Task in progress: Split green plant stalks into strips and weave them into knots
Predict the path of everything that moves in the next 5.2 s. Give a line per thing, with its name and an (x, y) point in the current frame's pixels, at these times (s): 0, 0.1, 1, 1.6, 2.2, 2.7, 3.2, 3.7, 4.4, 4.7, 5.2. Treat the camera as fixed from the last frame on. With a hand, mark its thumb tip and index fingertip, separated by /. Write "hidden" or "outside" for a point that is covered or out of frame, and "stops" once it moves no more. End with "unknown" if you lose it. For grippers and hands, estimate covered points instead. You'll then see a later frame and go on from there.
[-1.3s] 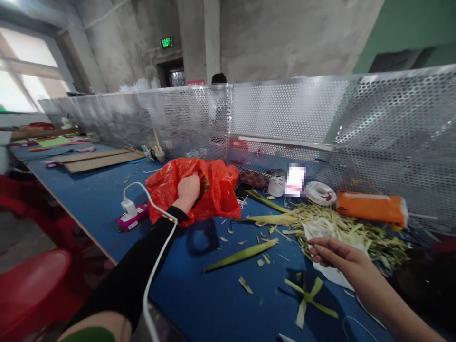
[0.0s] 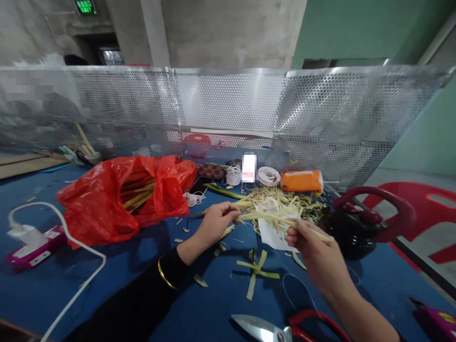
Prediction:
pale yellow-green husk leaf: (274, 219) (292, 218) (256, 242) (245, 235) (245, 242) (252, 235) (254, 230) (240, 228) (242, 230) (240, 227) (234, 226)
thin pale green stalk: (242, 204) (236, 206) (207, 221) stops
crumpled white tissue: hidden hidden hidden hidden hidden hidden hidden hidden (279, 179) (254, 198) (246, 227)
left hand: (237, 213)/(239, 216) (227, 205)/(229, 208) (255, 228)/(254, 234) (265, 248)/(263, 247) (276, 255)/(264, 255) (255, 228)/(253, 234) (240, 210)/(241, 222) (251, 229)/(249, 231) (250, 230)/(248, 233) (249, 229)/(246, 229) (248, 231)/(250, 231)
right hand: (294, 221)/(288, 222) (298, 220)/(294, 218) (259, 253)/(263, 263) (267, 246)/(268, 258) (266, 254)/(267, 263) (273, 245)/(274, 256) (273, 241)/(274, 254) (279, 202)/(276, 203) (288, 179)/(288, 179) (266, 196)/(265, 197) (253, 232)/(252, 235)

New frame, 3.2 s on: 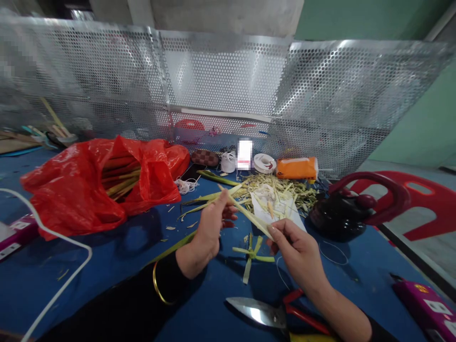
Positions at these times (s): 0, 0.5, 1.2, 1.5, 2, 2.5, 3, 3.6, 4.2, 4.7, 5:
pale yellow-green husk leaf: (249, 216) (235, 214) (236, 216) (234, 214) (228, 212) (229, 209) (231, 204) (253, 220) (248, 207) (261, 208) (261, 214)
crumpled white tissue: hidden hidden (275, 164) (247, 182) (237, 213) (243, 215) (267, 205) (267, 204) (265, 210) (254, 215) (279, 204)
left hand: (236, 196)/(236, 209) (246, 215)/(243, 217) (245, 216)/(243, 219) (244, 215)/(241, 215) (243, 217)/(245, 218) (243, 210)/(241, 218) (237, 199)/(233, 206) (262, 239)/(255, 228) (242, 211)/(241, 222) (242, 220)/(243, 232) (248, 222)/(246, 234)
right hand: (269, 227)/(269, 239) (274, 188)/(271, 189) (285, 165)/(284, 165) (262, 181)/(262, 183) (248, 218)/(247, 221) (245, 219)/(252, 229) (262, 204)/(264, 213) (255, 205)/(260, 214) (263, 199)/(262, 213) (246, 216)/(250, 220) (270, 193)/(273, 202)

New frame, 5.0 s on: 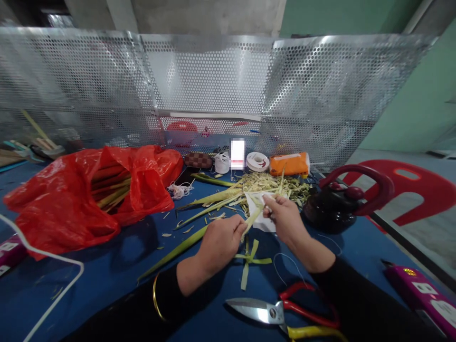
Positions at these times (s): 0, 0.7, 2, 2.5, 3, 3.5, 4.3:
pale yellow-green husk leaf: (255, 215) (240, 203) (250, 230) (247, 227) (244, 222) (240, 215) (241, 215)
red and yellow handled scissors: (278, 313) (278, 313) (278, 313) (278, 313) (279, 315) (307, 245) (273, 236)
left hand: (243, 223)/(242, 235) (243, 219)/(239, 220) (250, 240)/(251, 232) (248, 237)/(255, 225) (248, 232)/(250, 215) (246, 223)/(245, 207) (242, 221)/(243, 225)
right hand: (263, 193)/(267, 201) (234, 231)/(246, 230) (253, 218)/(255, 223) (273, 221)/(274, 221) (328, 335)/(277, 293) (315, 281)/(299, 238) (274, 265)/(268, 236)

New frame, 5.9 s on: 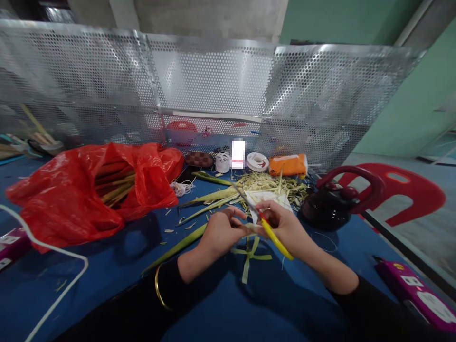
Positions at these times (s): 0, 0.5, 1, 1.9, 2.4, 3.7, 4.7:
pale yellow-green husk leaf: (253, 229) (256, 225) (248, 213) (239, 214) (254, 217) stops
red and yellow handled scissors: (259, 215) (273, 205) (273, 207) (270, 212) stops
left hand: (252, 231)/(245, 221) (242, 221)/(242, 221) (255, 216)/(248, 223) (248, 223)/(247, 225) (264, 234)/(255, 228) (260, 242)/(253, 229) (263, 239)/(257, 234)
right hand: (253, 230)/(258, 212) (262, 220)/(269, 208) (257, 219)/(268, 208) (272, 219)/(274, 218) (254, 234)/(262, 235) (256, 237)/(258, 240) (258, 229)/(260, 239)

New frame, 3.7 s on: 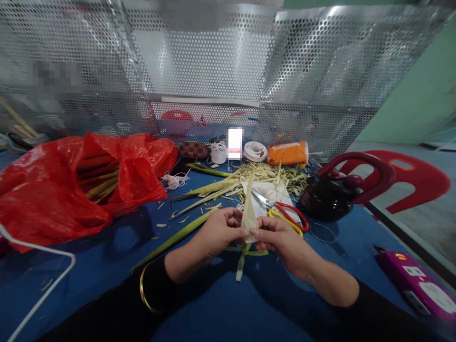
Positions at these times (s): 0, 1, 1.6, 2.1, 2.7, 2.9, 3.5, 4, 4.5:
pale yellow-green husk leaf: (249, 211) (249, 212) (255, 213) (252, 210) (220, 190) (232, 202) (238, 207) (239, 208) (242, 205)
narrow pale husk strip: hidden hidden hidden (269, 236) (322, 189) (292, 177) (275, 188) stops
left hand: (254, 236)/(247, 223) (257, 234)/(251, 228) (253, 222)/(247, 229) (245, 212)/(239, 220) (227, 196)/(223, 204) (239, 206)/(233, 211) (242, 213)/(235, 208) (242, 213)/(244, 209) (248, 225)/(247, 203)
right hand: (250, 231)/(253, 235) (252, 223)/(254, 234) (249, 227)/(251, 239) (256, 227)/(264, 240) (314, 203)/(324, 220) (283, 187)/(290, 197) (239, 219)/(248, 216) (248, 226)/(243, 226) (251, 228)/(249, 231)

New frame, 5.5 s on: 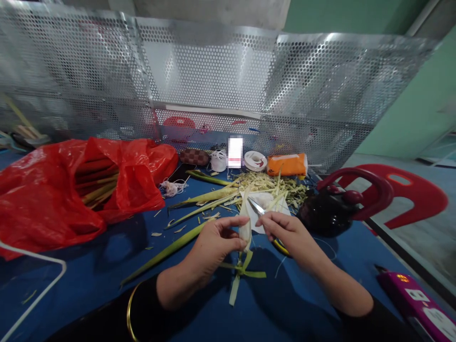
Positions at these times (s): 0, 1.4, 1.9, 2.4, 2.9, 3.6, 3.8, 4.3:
pale yellow-green husk leaf: (245, 223) (242, 223) (242, 220) (236, 211) (225, 200) (245, 215) (246, 218) (248, 237)
red and yellow handled scissors: (264, 214) (264, 214) (264, 214) (266, 216) (268, 214) (273, 211) (276, 209) (261, 229)
left hand: (250, 245)/(249, 222) (249, 242)/(248, 218) (246, 238)/(246, 217) (240, 229)/(236, 207) (231, 218)/(227, 197) (246, 241)/(244, 213) (247, 234)/(247, 218) (247, 241)/(249, 242)
right hand: (258, 224)/(259, 233) (252, 245)/(247, 243) (253, 239)/(251, 245) (288, 232)/(278, 220) unknown

